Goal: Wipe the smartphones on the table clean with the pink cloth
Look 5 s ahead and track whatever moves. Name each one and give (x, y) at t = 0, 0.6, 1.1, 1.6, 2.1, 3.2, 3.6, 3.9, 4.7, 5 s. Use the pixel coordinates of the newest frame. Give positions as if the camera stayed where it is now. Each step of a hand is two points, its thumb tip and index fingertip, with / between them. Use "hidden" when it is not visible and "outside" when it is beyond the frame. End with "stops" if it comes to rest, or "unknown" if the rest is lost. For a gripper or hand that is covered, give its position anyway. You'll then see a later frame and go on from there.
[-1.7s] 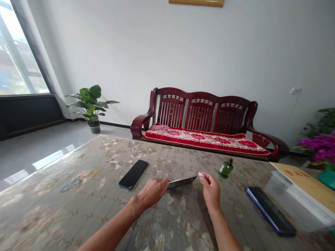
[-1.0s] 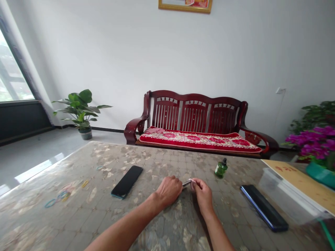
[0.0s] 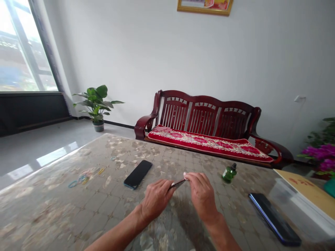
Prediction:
black smartphone: (177, 185) (174, 186) (172, 187) (175, 186) (176, 187) (172, 192) (175, 192) (172, 192) (176, 192) (173, 191)
small pink cloth: (185, 176) (183, 174) (180, 175) (188, 176) (185, 175) (168, 186) (185, 182) (173, 186) (189, 184) (171, 185)
left hand: (176, 187)/(174, 187) (171, 183)/(170, 184) (169, 182)/(170, 182) (170, 178)/(171, 180) (169, 178)/(172, 176) (160, 193)/(161, 193) (162, 192)/(163, 191) (164, 191)/(164, 191) stops
right hand: (190, 180)/(184, 177) (187, 179)/(180, 176) (184, 182)/(176, 178) (191, 178)/(186, 175) (187, 176)/(184, 175) (173, 190)/(167, 187) (188, 186)/(182, 183) (177, 190)/(170, 185) (192, 189)/(186, 186) (176, 190)/(169, 187)

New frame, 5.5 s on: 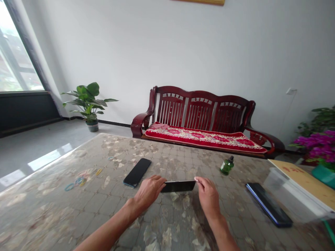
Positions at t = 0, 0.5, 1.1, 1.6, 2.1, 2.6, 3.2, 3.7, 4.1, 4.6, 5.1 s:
black smartphone: (177, 186) (182, 187) (186, 179) (181, 179) (180, 177) (181, 181) (179, 185) (185, 198) (185, 199) (181, 198) (180, 198)
small pink cloth: (196, 179) (195, 183) (194, 171) (188, 171) (201, 175) (199, 179) (198, 181) (196, 181) (191, 182) (177, 186) (178, 180)
left hand: (165, 184)/(166, 185) (187, 186)/(185, 189) (183, 178)/(184, 179) (178, 178)/(178, 178) (184, 170)/(184, 173) (185, 174)/(187, 174) (175, 186)/(178, 179) (175, 218)/(181, 205) (182, 223)/(182, 214) (179, 220)/(180, 212) (179, 221)/(178, 216)
right hand: (200, 181)/(196, 179) (198, 184)/(195, 182) (199, 177)/(193, 173) (194, 179)/(187, 174) (203, 177)/(202, 174) (201, 179)/(199, 177) (199, 180)/(198, 178) (198, 181)/(197, 178) (192, 182)/(191, 180) (182, 186)/(177, 188) (181, 181)/(176, 184)

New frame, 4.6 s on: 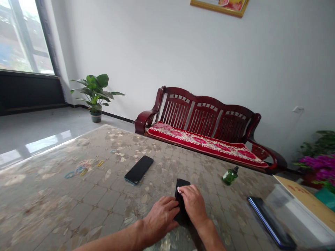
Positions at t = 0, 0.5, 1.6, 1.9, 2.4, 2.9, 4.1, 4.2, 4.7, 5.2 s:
small pink cloth: (180, 190) (180, 183) (182, 189) (183, 180) (185, 181) (185, 181) (186, 187) (185, 193) (182, 188) (180, 186)
right hand: (184, 190)/(179, 192) (184, 185)/(178, 187) (186, 189)/(180, 190) (187, 181)/(181, 182) (189, 181)/(184, 184) (190, 181)/(184, 181) (190, 189)/(185, 191) (190, 194)/(185, 197) (186, 188)/(182, 192) (184, 186)/(180, 190)

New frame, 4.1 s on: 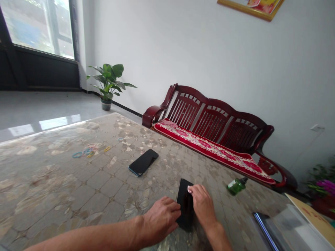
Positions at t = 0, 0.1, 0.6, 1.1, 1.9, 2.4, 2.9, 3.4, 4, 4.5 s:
small pink cloth: (189, 189) (188, 195) (186, 189) (183, 186) (181, 189) (182, 190) (181, 192) (186, 194) (191, 197) (190, 199)
right hand: (194, 191)/(188, 193) (193, 196)/(187, 198) (190, 190)/(184, 193) (188, 187)/(183, 191) (186, 190)/(181, 194) (186, 190)/(181, 194) (186, 192)/(182, 196) (191, 194)/(186, 198) (195, 196)/(190, 200) (195, 198)/(189, 202)

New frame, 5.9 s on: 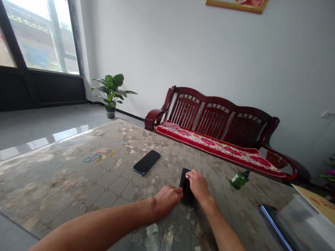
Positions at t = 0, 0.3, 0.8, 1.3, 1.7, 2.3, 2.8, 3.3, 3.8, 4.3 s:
small pink cloth: (187, 175) (188, 180) (184, 179) (185, 181) (189, 180) (189, 182) (188, 181) (186, 179) (184, 177) (187, 175)
left hand: (179, 200)/(179, 202) (182, 200)/(181, 199) (180, 194)/(180, 198) (181, 192)/(180, 198) (181, 193)/(181, 197) stops

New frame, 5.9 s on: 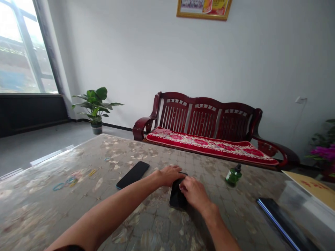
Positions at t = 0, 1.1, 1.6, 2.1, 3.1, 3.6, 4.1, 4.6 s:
black smartphone: (179, 190) (173, 191) (172, 192) (173, 192) stops
small pink cloth: (182, 187) (181, 185) (180, 186) (184, 187) (184, 191) (182, 195) (182, 197) (181, 198)
left hand: (173, 184)/(184, 180) (168, 203)/(168, 187) (167, 203)/(168, 188) (167, 203)/(168, 188) (167, 203)/(169, 186) (167, 202)/(169, 187) stops
right hand: (184, 189)/(181, 189) (185, 186)/(181, 189) (185, 185)/(180, 189) (187, 188)/(183, 191) (188, 192)/(184, 195) (186, 194)/(181, 199) (186, 195)/(181, 200) (186, 197)/(181, 201)

